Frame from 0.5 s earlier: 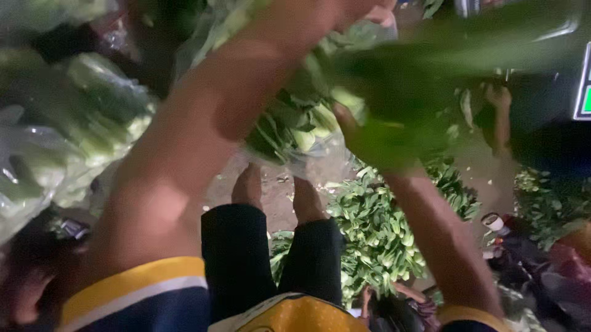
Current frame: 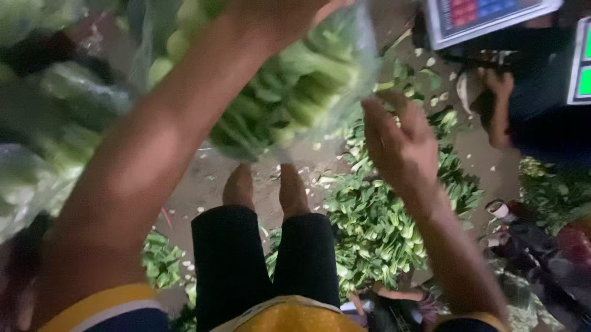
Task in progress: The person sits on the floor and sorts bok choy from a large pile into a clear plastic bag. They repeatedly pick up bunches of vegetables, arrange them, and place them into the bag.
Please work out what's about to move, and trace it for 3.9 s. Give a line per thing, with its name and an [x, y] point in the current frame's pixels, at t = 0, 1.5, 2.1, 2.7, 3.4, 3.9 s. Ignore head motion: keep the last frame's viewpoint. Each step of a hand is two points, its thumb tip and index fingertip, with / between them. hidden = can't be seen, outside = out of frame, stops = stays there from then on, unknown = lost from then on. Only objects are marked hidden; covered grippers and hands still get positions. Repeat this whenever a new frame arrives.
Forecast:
clear plastic bag of bok choy: [277, 78] [225, 60] [210, 184] [207, 181] [218, 187] [201, 226]
left hand: [326, 37]/[329, 11] [171, 118]/[197, 126] [164, 217]/[122, 217] [243, 195]/[221, 191] [236, 250]/[233, 261] [174, 280]/[133, 281]
right hand: [369, 119]/[368, 110] [304, 14]/[305, 2] [286, 166]/[299, 163] [258, 204]/[263, 206] [227, 249]/[232, 247] [254, 246]/[262, 252]

